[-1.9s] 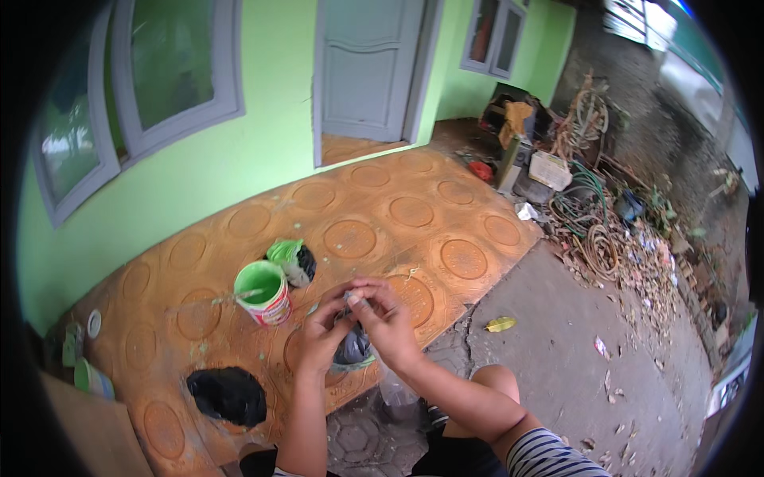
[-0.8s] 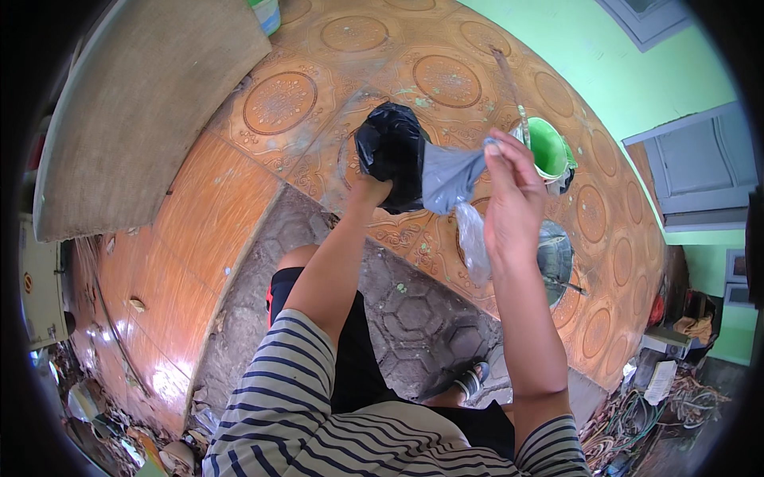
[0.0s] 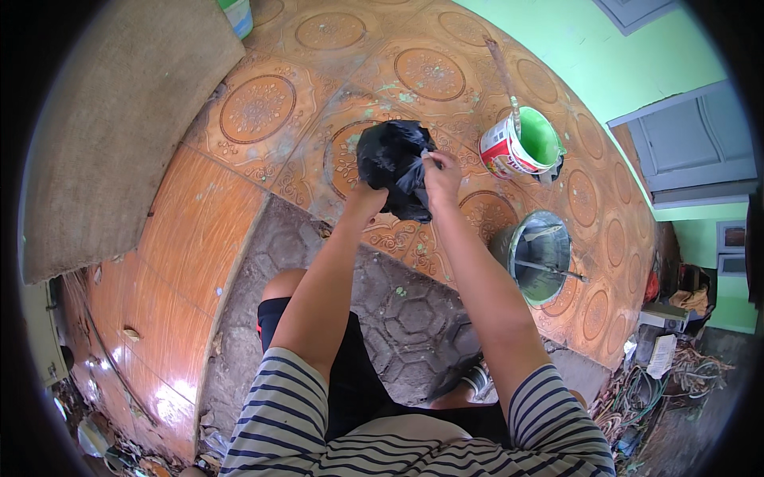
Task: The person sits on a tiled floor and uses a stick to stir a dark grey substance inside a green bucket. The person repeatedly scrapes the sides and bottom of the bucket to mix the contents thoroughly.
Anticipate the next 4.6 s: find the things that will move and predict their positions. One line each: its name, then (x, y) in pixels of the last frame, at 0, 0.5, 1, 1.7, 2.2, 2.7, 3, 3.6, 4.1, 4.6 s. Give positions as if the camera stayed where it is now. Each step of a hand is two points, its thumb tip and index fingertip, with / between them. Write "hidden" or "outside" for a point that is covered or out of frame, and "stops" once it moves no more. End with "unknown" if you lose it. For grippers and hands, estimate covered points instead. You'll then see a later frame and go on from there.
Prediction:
grey translucent plastic bag: (413, 176) (423, 186) (421, 195) (428, 204) (433, 211) (429, 212) (434, 212) (436, 203) stops
black plastic bag: (394, 167) (407, 171) (406, 170) (404, 174) (405, 178) (404, 176) (406, 176) (400, 176) (411, 181) (411, 178)
left hand: (384, 190)/(374, 188) (397, 188)/(389, 187) (392, 185)/(385, 186) (382, 192)/(374, 191) (382, 191)/(374, 190) (380, 192)/(373, 192) (382, 193)/(373, 192) (377, 163)/(358, 167) (404, 142)/(395, 146) (293, 175)/(291, 185)
right hand: (421, 153)/(425, 153) (428, 167)/(435, 166) (417, 184)/(421, 180) (420, 176)/(423, 172) (427, 205)/(430, 201) (420, 209)/(422, 202) (427, 210)/(425, 202) (455, 200)/(454, 196) (563, 159)/(554, 161) (515, 137)/(510, 140)

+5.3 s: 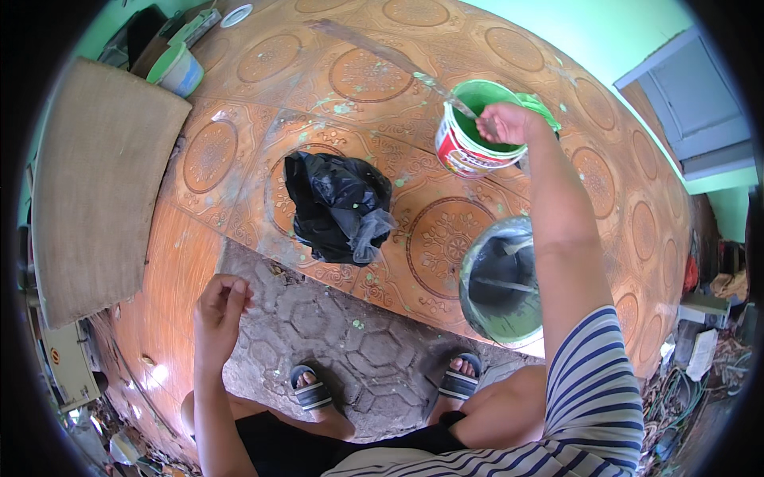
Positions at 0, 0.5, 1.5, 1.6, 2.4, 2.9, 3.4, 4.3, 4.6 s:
left hand: (240, 283)/(244, 290) (485, 231)/(511, 233) (504, 257)/(512, 266) (505, 256)/(509, 271) (515, 331)/(518, 302) (432, 340)/(433, 313) (401, 333)/(399, 312) (377, 335)/(374, 316) (375, 326)/(375, 309)
right hand: (481, 117)/(478, 121) (516, 197)/(514, 204) (504, 312)/(510, 273) (514, 312)/(515, 274) (550, 306)/(552, 286) (531, 313)/(535, 292) (515, 148)/(516, 146) (481, 125)/(478, 132) (500, 109)/(507, 118)

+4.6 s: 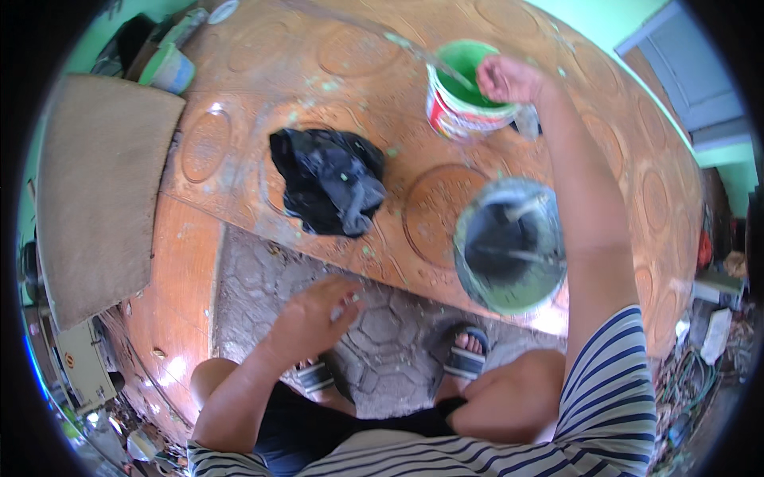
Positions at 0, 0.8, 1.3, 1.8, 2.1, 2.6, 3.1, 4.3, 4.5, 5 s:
grey-stained green bucket: (511, 246) (511, 246) (499, 237) (495, 249) (474, 251) (466, 251) (463, 249) (462, 243) stops
short stirring stick: (531, 256) (531, 256) (531, 256) (525, 248) (495, 259) (512, 251) (486, 281) (475, 282) (482, 269) (486, 268)
small pale-handled paintbrush: (526, 207) (526, 207) (526, 207) (506, 209) (460, 213) hidden hidden hidden hidden hidden
left hand: (357, 303)/(356, 285) (410, 231)/(406, 218) (531, 202)/(518, 160) (520, 204)/(497, 171) (472, 209)/(444, 185) (454, 207)/(441, 178) (450, 207)/(434, 177) (449, 196)/(434, 173) stops
right hand: (477, 69)/(485, 78) (515, 237)/(506, 230) (574, 257)/(578, 242) (564, 274)/(572, 261) (529, 292)/(536, 276) (522, 275)/(525, 268) (503, 304)/(507, 294) (497, 299)/(500, 292) (501, 292)/(505, 288) (503, 292)/(507, 286)

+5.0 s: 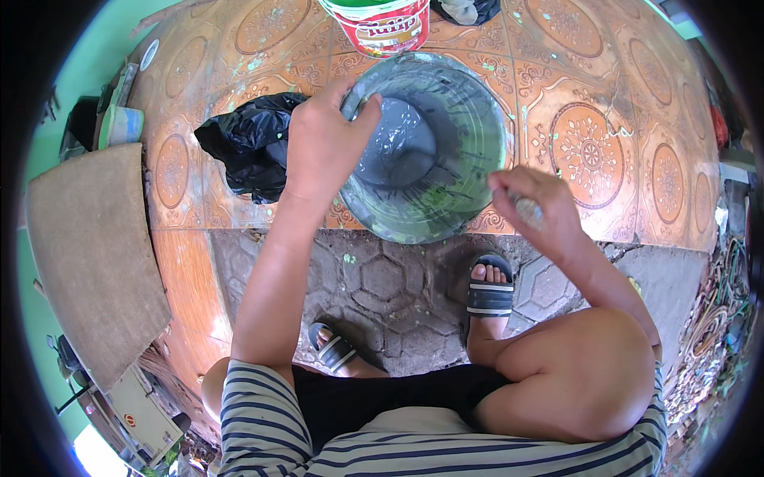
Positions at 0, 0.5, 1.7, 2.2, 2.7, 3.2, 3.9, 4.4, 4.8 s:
short stirring stick: (482, 181) (476, 199) (480, 180) (479, 186) (484, 183) (496, 164) (477, 195) stops
right hand: (495, 195)/(496, 185) (487, 206)/(491, 200) (493, 194)/(497, 186) (488, 196)/(489, 186) (495, 196)/(498, 184) (506, 176)/(508, 168) (490, 199)/(493, 189) (488, 198)/(494, 196) (490, 200)/(493, 197)

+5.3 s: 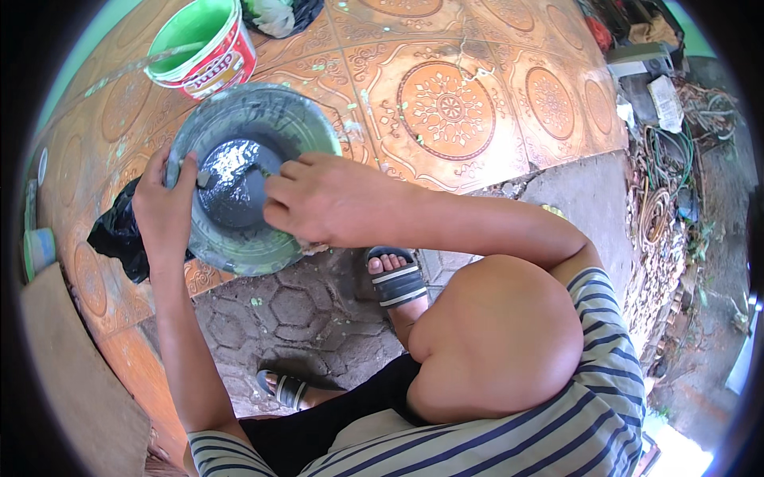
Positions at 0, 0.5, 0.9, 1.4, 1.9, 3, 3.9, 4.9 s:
short stirring stick: (266, 175) (283, 177) (310, 188) (298, 214) (296, 193) (303, 215) (306, 189) (300, 181)
left hand: (188, 154)/(168, 149) (200, 150)/(180, 146) (206, 149)/(186, 143) (198, 151)/(184, 143) (203, 151)/(184, 144) stops
right hand: (306, 226)/(292, 214) (324, 218)/(314, 204) (350, 196)/(334, 190) (341, 225)/(329, 208) (335, 211)/(330, 200) (335, 211)/(333, 202) (338, 197)/(338, 189) (335, 180)/(337, 169)

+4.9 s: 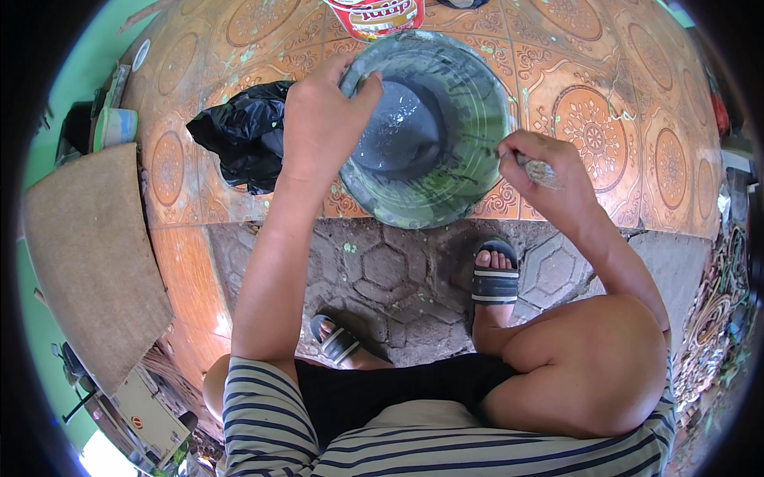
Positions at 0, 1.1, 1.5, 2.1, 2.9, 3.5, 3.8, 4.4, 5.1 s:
grey-stained green bucket: (424, 129) (422, 128) (422, 128) (419, 126) (384, 111) (384, 113) (387, 114) (387, 121) (387, 120)
short stirring stick: (489, 153) (462, 166) (486, 159) (490, 121) (445, 107) (445, 107) (445, 107) (445, 107) (464, 120)
left hand: (378, 78)/(355, 63) (373, 77)/(353, 64) (374, 78)/(350, 65) (368, 88)/(345, 75) (343, 94)/(327, 90) (331, 100)/(314, 94) (328, 95)/(312, 92) (322, 98)/(305, 93) (327, 93)/(311, 85)
right hand: (504, 164)/(507, 155) (489, 193)/(492, 182) (502, 165)/(505, 156) (559, 133)/(548, 105) outside outside outside (388, 95)/(386, 100) (508, 126)/(504, 96)

